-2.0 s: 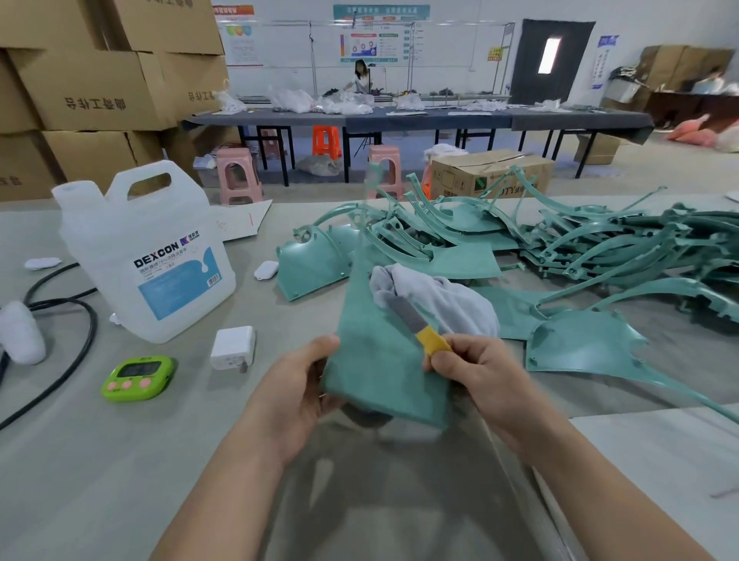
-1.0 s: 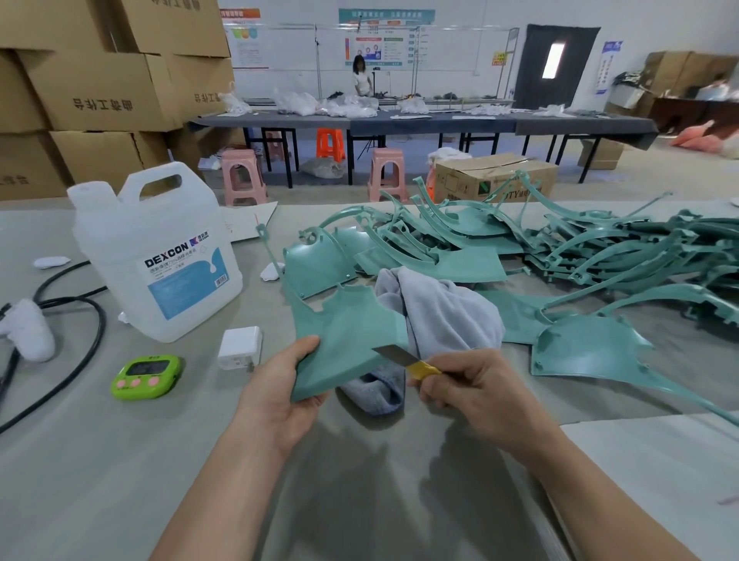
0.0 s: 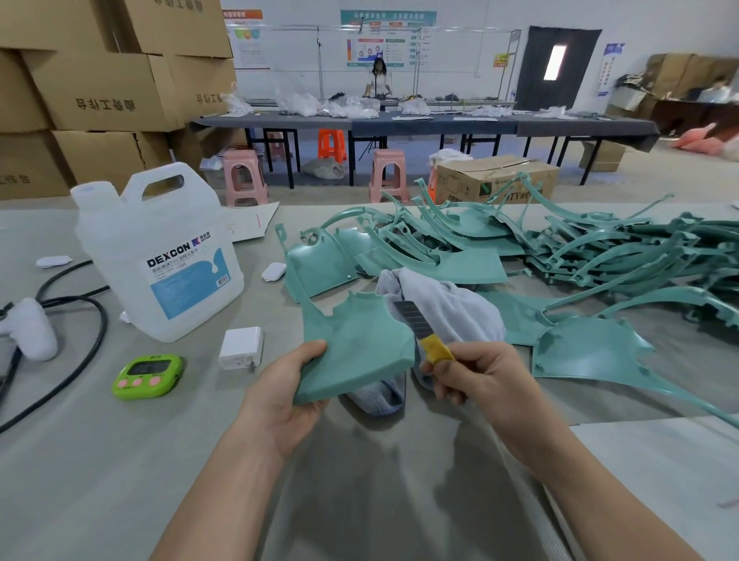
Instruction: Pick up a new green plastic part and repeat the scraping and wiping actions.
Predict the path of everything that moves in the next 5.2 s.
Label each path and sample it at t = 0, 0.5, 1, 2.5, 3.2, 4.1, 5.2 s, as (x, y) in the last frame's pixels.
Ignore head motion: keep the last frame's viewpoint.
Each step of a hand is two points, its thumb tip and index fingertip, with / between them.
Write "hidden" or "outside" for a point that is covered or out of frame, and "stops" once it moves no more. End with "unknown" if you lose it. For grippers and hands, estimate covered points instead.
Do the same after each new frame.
green plastic part: (358, 344) (345, 339) (342, 309) (367, 326) (377, 351) (390, 398) (435, 372)
yellow-handled knife: (427, 339) (427, 354) (439, 323) (419, 358) (548, 402) stops
left hand: (333, 344)/(343, 341) (322, 342)/(330, 341) (327, 338)/(335, 327) (346, 349)/(357, 342) (341, 348)/(355, 337) (369, 354)/(371, 355) (383, 361)/(386, 345)
right hand: (432, 363)/(422, 371) (433, 376)/(420, 379) (441, 351)/(428, 357) (426, 376)/(434, 389) (559, 385)/(593, 435) (403, 374)/(404, 360) (459, 357)/(446, 349)

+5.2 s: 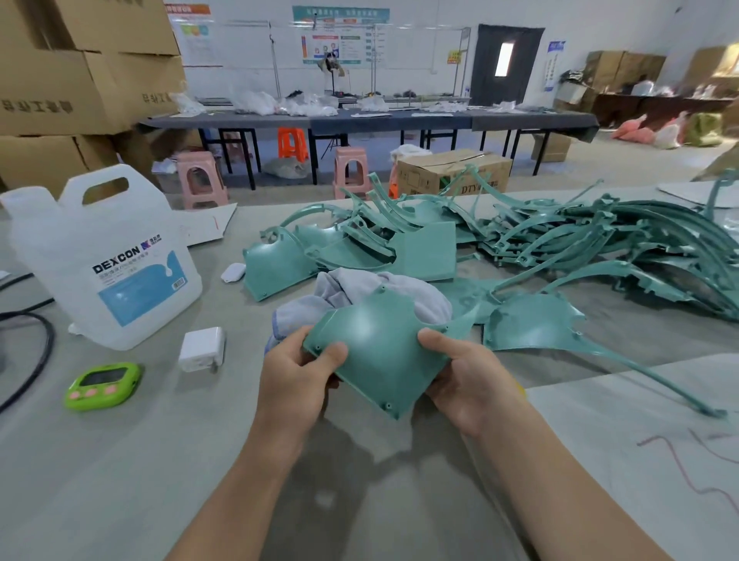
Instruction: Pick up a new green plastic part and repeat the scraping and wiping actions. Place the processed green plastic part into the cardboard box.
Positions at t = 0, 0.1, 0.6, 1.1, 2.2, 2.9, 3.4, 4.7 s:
green plastic part: (381, 347) (379, 349) (606, 433) hidden hidden hidden hidden hidden
green plastic part: (423, 251) (423, 251) (423, 251) (423, 251) (423, 251) (423, 251) (417, 260) (365, 336)
grey-blue cloth: (358, 291) (358, 291) (358, 291) (358, 291) (358, 291) (370, 315) (380, 321) (389, 304)
left hand: (343, 347)/(343, 331) (336, 346)/(342, 341) (474, 388)/(466, 385) outside outside (361, 365)/(337, 318) (355, 361)/(344, 325) (322, 353)/(328, 339)
right hand: (413, 337)/(402, 331) (410, 337)/(402, 327) (589, 393)/(551, 361) outside outside (441, 301)/(423, 281) (442, 273)/(456, 277) (401, 377)/(399, 385)

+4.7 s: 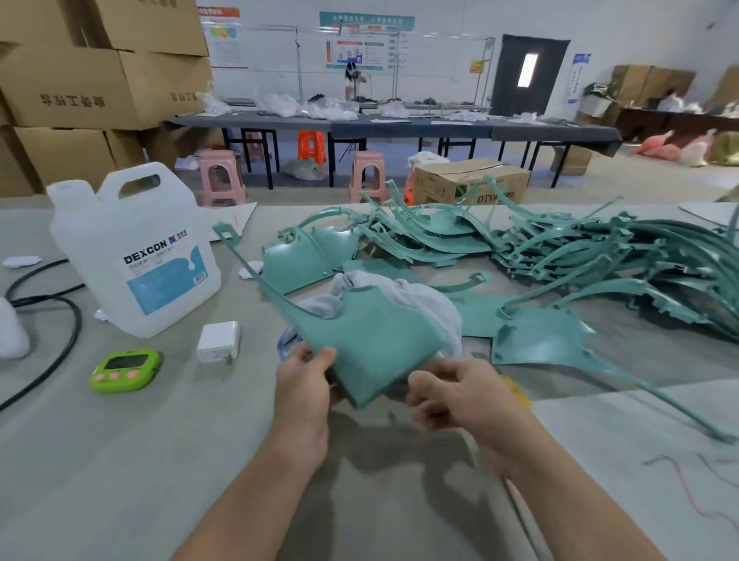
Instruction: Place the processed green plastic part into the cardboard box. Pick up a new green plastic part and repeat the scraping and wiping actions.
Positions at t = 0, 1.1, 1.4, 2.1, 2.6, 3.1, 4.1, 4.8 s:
green plastic part: (375, 339) (335, 374) (329, 363) (330, 365) (336, 383) (329, 369) (318, 342) (315, 339)
yellow-handled knife: (515, 391) (399, 330) (391, 335) (389, 365) (397, 353) (389, 356) (388, 366) (395, 345)
left hand: (333, 352)/(340, 340) (301, 340)/(318, 334) (298, 335)/(319, 336) (300, 335)/(316, 343) (311, 344)/(327, 346) (299, 339)/(315, 344) (279, 341)/(292, 338) (280, 341)/(292, 337)
right hand: (409, 381)/(407, 389) (398, 349)/(388, 345) (396, 351)/(383, 341) (400, 375)/(388, 363) (403, 364)/(393, 360) (398, 369)/(385, 356) (396, 373)/(388, 358) (400, 361)/(391, 345)

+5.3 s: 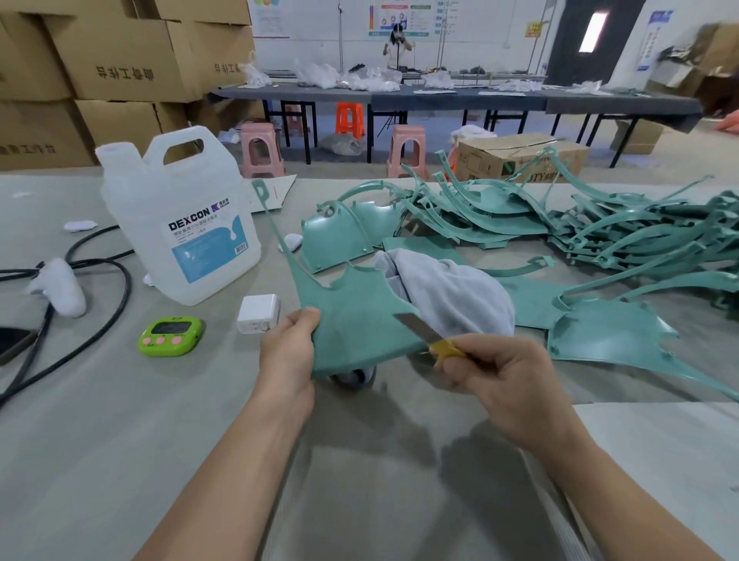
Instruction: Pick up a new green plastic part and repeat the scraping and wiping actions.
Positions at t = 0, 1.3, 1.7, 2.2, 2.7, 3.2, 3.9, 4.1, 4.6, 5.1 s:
green plastic part: (361, 320) (383, 311) (380, 312) (373, 310) (406, 326) (420, 388) (375, 325) (367, 322) (375, 332) (372, 324)
yellow-handled knife: (435, 342) (456, 324) (430, 349) (497, 306) (460, 326) (463, 322) (446, 321) (422, 349) (437, 327) (389, 398)
left hand: (320, 314)/(327, 311) (351, 334)/(366, 313) (352, 337)/(362, 316) (344, 333)/(353, 312) (387, 349)/(397, 324) (394, 371)/(410, 364) (345, 331)/(354, 331) (339, 330)/(350, 329) (349, 336)/(360, 338) (349, 329)/(360, 332)
right hand: (441, 362)/(432, 351) (457, 342)/(449, 338) (434, 363)/(432, 364) (488, 327)/(476, 342) (448, 351)/(433, 355) (458, 347)/(449, 355) (448, 340)/(440, 343) (428, 363)/(420, 356) (438, 345)/(434, 348) (397, 399)/(382, 391)

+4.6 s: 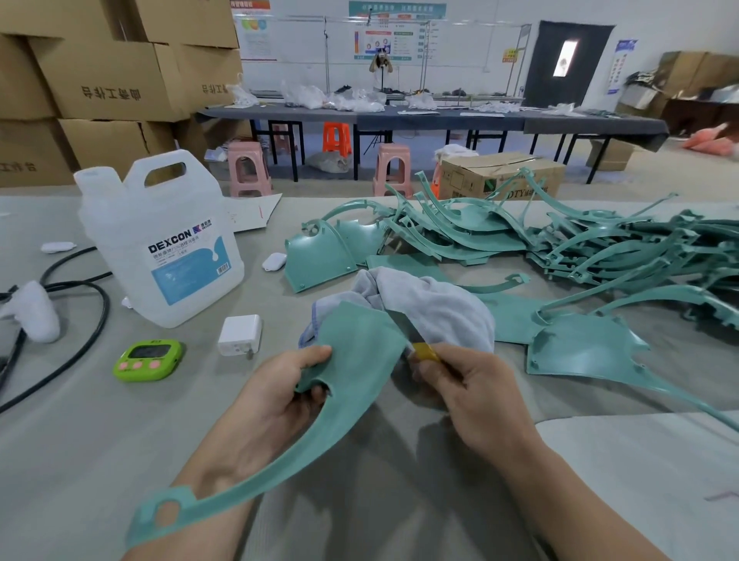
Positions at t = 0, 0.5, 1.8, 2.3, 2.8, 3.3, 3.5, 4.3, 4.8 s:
green plastic part: (358, 350) (355, 342) (360, 349) (325, 319) (285, 308) (269, 307) (287, 341) (361, 333) (374, 330)
yellow-handled knife: (418, 345) (371, 418) (443, 330) (366, 452) (433, 397) (429, 349) (459, 326) (486, 311) (490, 317)
left hand: (332, 355)/(343, 357) (332, 348)/(343, 351) (333, 353)/(346, 361) (305, 334)/(319, 337) (292, 338)/(283, 316) (298, 325)/(291, 294) (301, 320)/(284, 316) (345, 352)/(355, 327) (350, 350)/(359, 327)
right hand: (419, 363)/(415, 365) (379, 419)/(363, 411) (434, 351)/(435, 372) (375, 445)/(367, 446) (439, 401)/(422, 398) (428, 361)/(419, 369) (452, 340)/(431, 339) (480, 324)/(466, 325) (498, 331)/(490, 364)

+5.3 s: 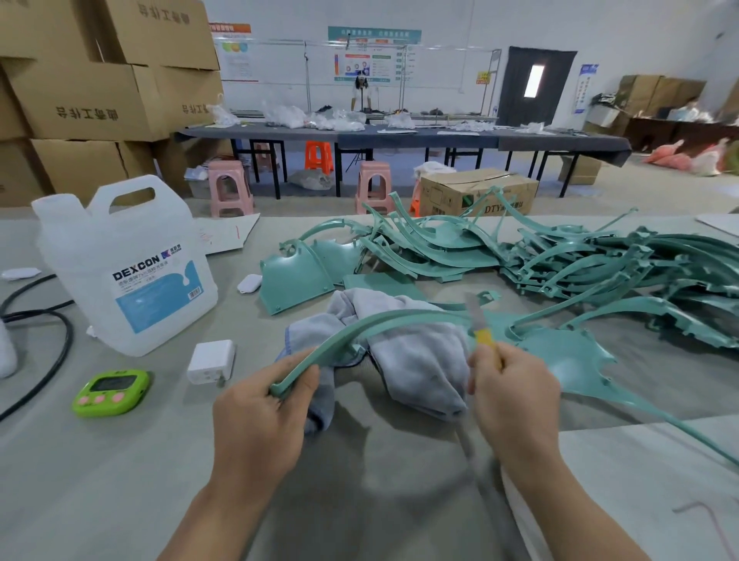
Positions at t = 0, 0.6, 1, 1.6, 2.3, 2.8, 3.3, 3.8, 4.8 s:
green plastic part: (335, 345) (338, 422) (332, 423) (329, 420) (262, 377) (201, 349) (243, 349) (279, 342) (290, 347)
yellow-handled knife: (482, 331) (475, 330) (408, 386) (401, 393) (471, 420) stops
grey-blue cloth: (395, 345) (395, 345) (395, 345) (395, 345) (395, 345) (347, 348) (279, 368) (311, 318) (416, 380)
left hand: (311, 367)/(315, 340) (326, 399)/(325, 391) (320, 400)/(323, 395) (315, 394)/(319, 391) (212, 343)/(235, 342) (168, 344)/(175, 318) (244, 352)/(273, 349) (284, 342)/(295, 367) (251, 334)/(264, 317)
right hand: (486, 344)/(481, 377) (478, 347)/(485, 377) (414, 387)/(414, 394) (413, 397)/(416, 411) (507, 353)/(521, 348) (381, 322)/(370, 326) (274, 350)/(266, 337) (326, 282)/(328, 279) (455, 336)/(451, 337)

